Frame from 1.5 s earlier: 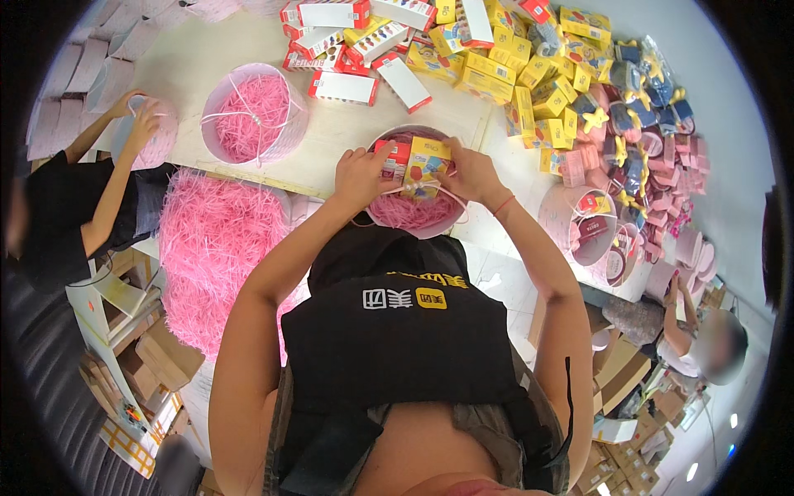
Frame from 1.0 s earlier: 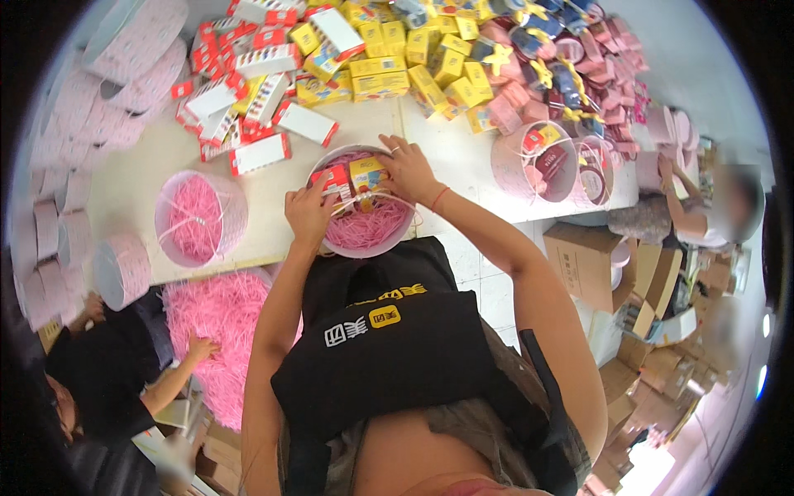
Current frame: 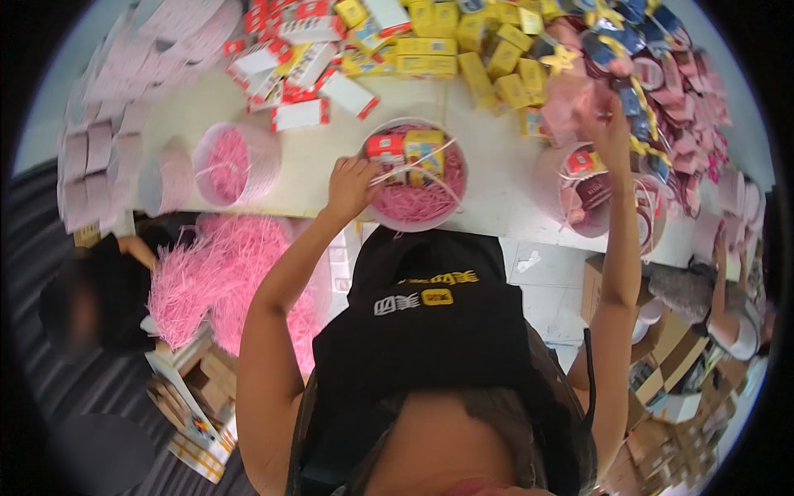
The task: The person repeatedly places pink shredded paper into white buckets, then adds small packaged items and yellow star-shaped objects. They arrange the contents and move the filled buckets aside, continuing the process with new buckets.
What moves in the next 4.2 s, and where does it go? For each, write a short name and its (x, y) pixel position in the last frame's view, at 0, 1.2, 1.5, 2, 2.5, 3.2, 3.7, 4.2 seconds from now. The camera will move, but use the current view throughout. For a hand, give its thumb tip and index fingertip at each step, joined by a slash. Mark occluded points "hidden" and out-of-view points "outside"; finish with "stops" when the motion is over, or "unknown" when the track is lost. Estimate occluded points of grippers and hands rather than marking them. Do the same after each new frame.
pale pink gift bucket: (413, 174) (397, 175) (394, 177) (395, 173) (406, 169) (401, 174) (400, 179) (391, 184)
small pink packaged item: (578, 109) (380, 195) (376, 195) (392, 195) (397, 189) (390, 191) (385, 204) (382, 208)
round maroon Costa tin: hidden (637, 136) (645, 133) (468, 207) (394, 243) (388, 219) (406, 202) (406, 198)
left hand: (382, 186)/(375, 165) (372, 200)/(367, 189) (367, 204)/(365, 181) (380, 197)/(382, 176) (389, 194)/(388, 174) (379, 189)/(384, 176) (387, 182)/(384, 169) (377, 172)/(374, 158)
right hand: (571, 115)/(582, 93) (610, 128)/(627, 134) (629, 132)/(642, 135) (503, 215)/(487, 185) (421, 234)/(425, 195) (428, 216)/(414, 179) (427, 190)/(410, 165) (422, 182)/(409, 169)

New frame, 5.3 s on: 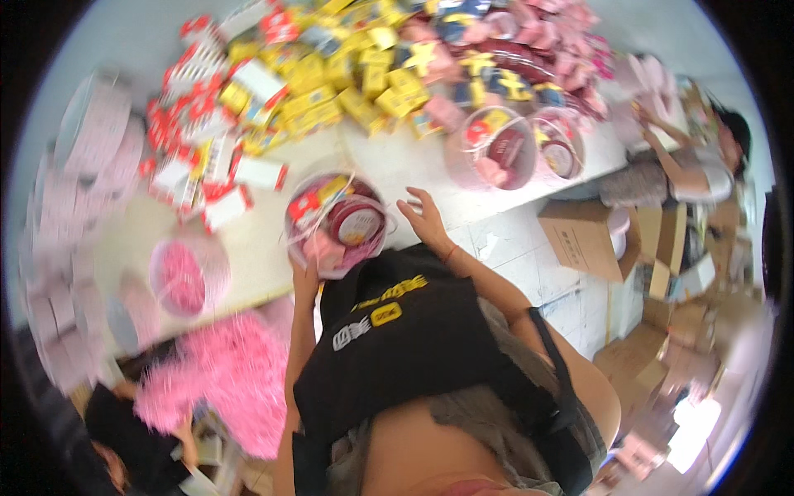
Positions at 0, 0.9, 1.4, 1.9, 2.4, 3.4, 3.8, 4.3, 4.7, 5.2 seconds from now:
pale pink gift bucket: (336, 223) (425, 185) (509, 164) (520, 154) (502, 165) stops
pale pink gift bucket: (491, 148) (506, 162) (551, 148) (569, 147) stops
pale pink gift bucket: (189, 275) (189, 275) (189, 275) (189, 275) (188, 275) (310, 251) (310, 251) (325, 235) (331, 224) (337, 224)
yellow snack box: (333, 191) (422, 159) (504, 141) (523, 134) hidden hidden hidden hidden hidden hidden
red and white candy box: (305, 208) (392, 166) (480, 141) (506, 133) hidden hidden hidden hidden hidden hidden
small pink packaged item: (323, 252) (397, 211) (476, 180) (499, 170) hidden hidden hidden hidden hidden hidden
round maroon Costa tin: (356, 222) (437, 193) (515, 170) (533, 164) (527, 171) stops
red and white candy box: (259, 172) (259, 172) (259, 172) (259, 172) (259, 172) (298, 156) (310, 186) (315, 218) (311, 226) (313, 219)
left hand: (314, 253)/(293, 241) (390, 212)/(374, 188) (470, 180)/(457, 164) (369, 232)/(371, 232) (230, 284)/(217, 280) (286, 191)/(269, 177) (306, 227)/(277, 208) (288, 257)/(272, 232) (302, 237)/(281, 214) (310, 227)/(292, 206)
right hand: (406, 204)/(410, 191) (531, 181)/(538, 168) (575, 159)/(580, 147) (522, 178)/(535, 165) (370, 224)/(363, 213) (332, 161)/(308, 172) (303, 192)/(291, 163) (317, 224)/(307, 209) (315, 222)/(304, 207) (360, 117)/(368, 104)

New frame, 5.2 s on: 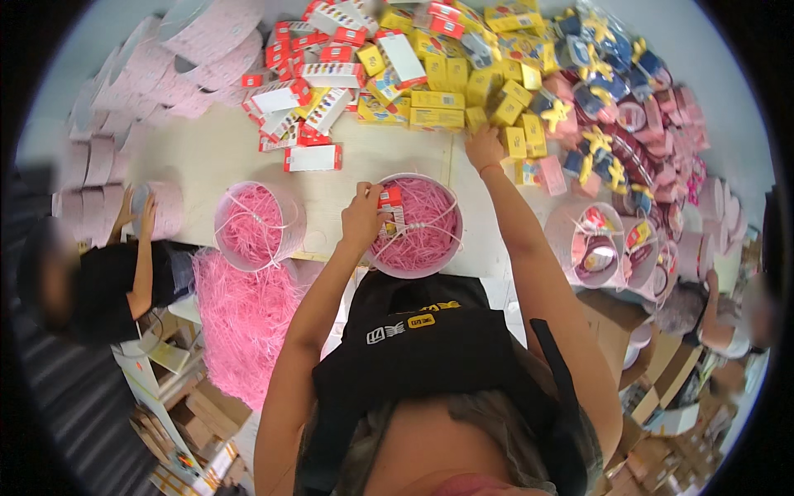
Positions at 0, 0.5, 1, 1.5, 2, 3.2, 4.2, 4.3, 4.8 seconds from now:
pale pink gift bucket: (413, 226) (413, 224) (412, 224) (412, 224) (410, 223) (416, 219) (429, 220) (428, 220) (436, 219)
red and white candy box: (391, 210) (393, 205) (395, 206) (392, 205) (392, 206) (395, 207) (413, 197) stops
yellow snack box: (479, 125) (430, 177) (424, 182) (430, 182) (420, 211) (426, 203) (446, 200) stops
blue item with yellow star: hidden hidden hidden hidden hidden hidden (534, 168) (515, 187) (428, 231)
left hand: (387, 216)/(380, 189) (391, 214)/(383, 187) (389, 215)/(383, 188) (390, 214)/(383, 186) (388, 213)/(382, 187) (393, 212)/(384, 184) (418, 235)/(413, 213) (418, 237)/(414, 218) (413, 226)/(410, 223)
right hand: (473, 137)/(484, 128) (437, 193)/(443, 171) (435, 187)/(440, 156) (452, 185)/(456, 157) (429, 204)/(423, 180) (432, 198)/(422, 185) (523, 185)/(533, 166) (504, 205)/(515, 177) (427, 223)/(435, 218)

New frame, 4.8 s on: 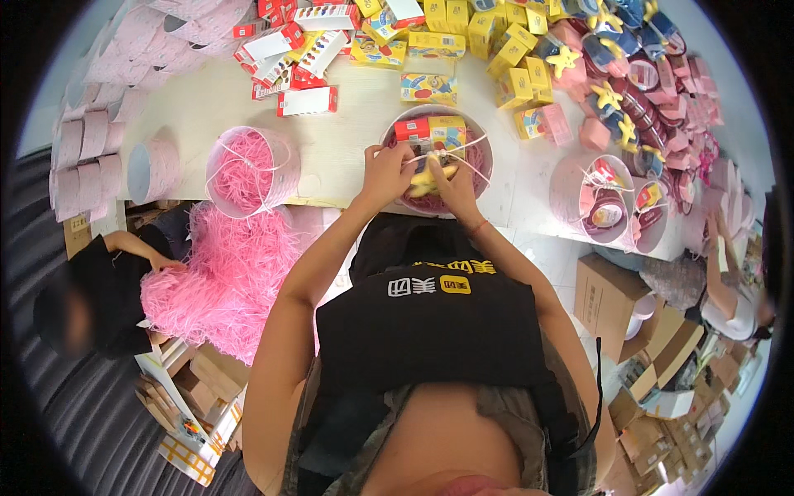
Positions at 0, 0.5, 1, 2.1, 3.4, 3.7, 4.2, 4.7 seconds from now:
pale pink gift bucket: (438, 159) (436, 157) (421, 158) (403, 166) (435, 155) (436, 157) (429, 155) (428, 157)
blue item with yellow star: (429, 171) (421, 183) (413, 179) (396, 182) (409, 169) (405, 167) (396, 163) hidden
round maroon Costa tin: hidden hidden (692, 193) (697, 191) (432, 189) (437, 188) (443, 182) (445, 183)
left hand: (413, 165)/(409, 161) (413, 186)/(432, 161) (407, 188)/(410, 160) (398, 187)/(390, 173) (410, 178)/(417, 158) (424, 160)/(421, 155) (423, 204)/(423, 199) (412, 180)/(426, 160)
right hand: (428, 162)/(437, 159) (421, 190)/(429, 178) (644, 136)/(647, 134) (674, 195)/(681, 184) (455, 184)/(437, 156) (457, 182)/(444, 162) (449, 185)/(437, 154) (450, 183)/(438, 156)

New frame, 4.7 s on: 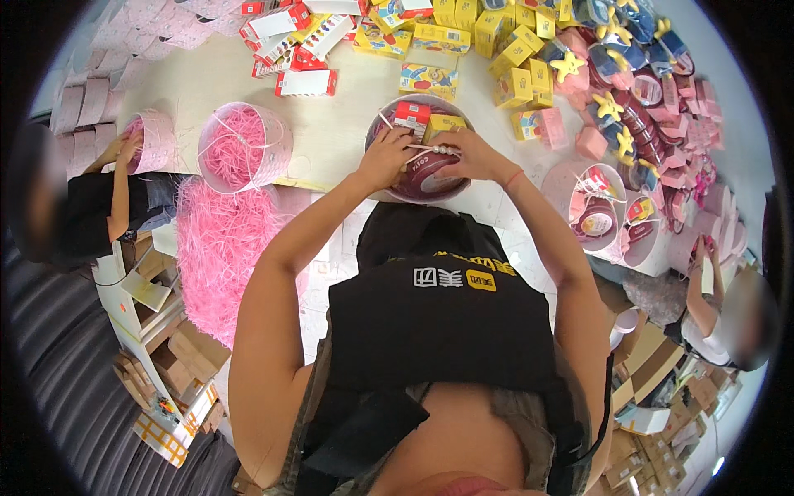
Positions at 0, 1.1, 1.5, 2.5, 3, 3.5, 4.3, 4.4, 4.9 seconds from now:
pale pink gift bucket: (584, 206) (584, 206) (584, 206) (587, 206) (595, 206) (620, 222) (639, 232) stops
pale pink gift bucket: (638, 227) (638, 227) (638, 227) (638, 227) (638, 227) (658, 251) (665, 255) stops
pale pink gift bucket: (421, 149) (421, 148) (422, 152) (444, 161) (544, 192) (596, 210) stops
pale pink gift bucket: (244, 148) (244, 148) (244, 148) (244, 148) (244, 148) (244, 148) (393, 151) (415, 152) (424, 153)
small pink packaged item: hidden hidden hidden (570, 208) (583, 210) (605, 229) hidden hidden hidden
round maroon Costa tin: (597, 219) (597, 219) (597, 219) (597, 221) (603, 221) (625, 230) hidden hidden hidden
red and white candy box: (411, 122) (411, 122) (411, 122) (413, 128) (517, 157) (582, 180) hidden hidden hidden
yellow snack box: (447, 126) (447, 126) (447, 126) (450, 135) (544, 165) (601, 191) hidden hidden hidden
blue item with yellow star: hidden hidden hidden (425, 179) (536, 211) (591, 222) (586, 222) stops
round maroon Costa tin: (434, 174) (438, 170) (432, 174) (458, 177) (559, 209) (606, 227) stops
yellow snack box: hidden hidden hidden hidden hidden hidden (512, 81) (511, 79) (486, 119)
left hand: (402, 170)/(418, 151) (415, 190)/(409, 163) (420, 175)/(414, 148) (383, 152)/(374, 130) (485, 192)/(478, 160) (556, 204)/(550, 177) (444, 172)/(437, 151) (443, 170)/(440, 148) (426, 152)/(417, 149)
right hand: (439, 175)/(430, 148) (439, 164)/(438, 144) (435, 166)/(439, 158) (567, 231)/(561, 223) (602, 236)/(617, 230) (639, 241)/(644, 230) (499, 86)/(525, 74) (503, 85)/(525, 73) (519, 110)/(515, 96)

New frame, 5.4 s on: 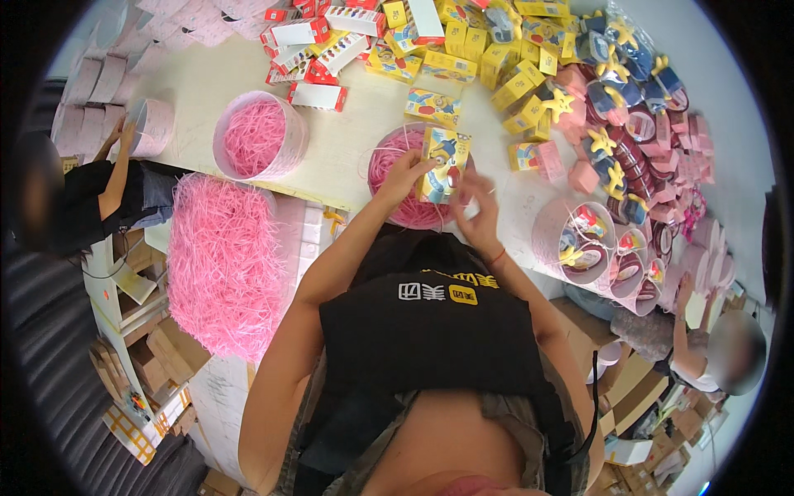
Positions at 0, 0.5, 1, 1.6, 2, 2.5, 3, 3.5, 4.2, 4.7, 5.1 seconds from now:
pale pink gift bucket: (419, 176) (419, 176) (419, 176) (438, 184) (435, 181) (440, 178) (440, 178) (440, 178) (434, 179) stops
yellow snack box: (443, 165) (460, 152) (448, 162) (449, 165) (456, 163) (458, 163) (458, 163) (458, 163) (458, 163) (446, 164) (439, 164)
red and white candy box: (318, 95) (318, 95) (318, 95) (315, 101) (341, 86) (415, 172) (469, 187) (468, 126) (435, 140) (415, 160) (417, 156)
left hand: (433, 161)/(435, 159) (433, 176)/(432, 165) (403, 155)/(402, 140) (336, 117)/(344, 98) (355, 105)/(341, 75) (375, 147)/(422, 112) (463, 156)/(464, 143) (423, 180)/(428, 153) (408, 166)/(411, 159) (411, 153)/(412, 131) (403, 165)/(410, 129)
right hand: (450, 202)/(458, 178) (486, 164)/(502, 147) (448, 167)/(450, 142) (452, 164)/(447, 143) (461, 173)/(465, 151) (452, 155)/(464, 107) (468, 174)/(479, 146) (501, 150)/(513, 132) (443, 146)/(438, 124) (422, 153)/(415, 142) (440, 162)/(434, 141)

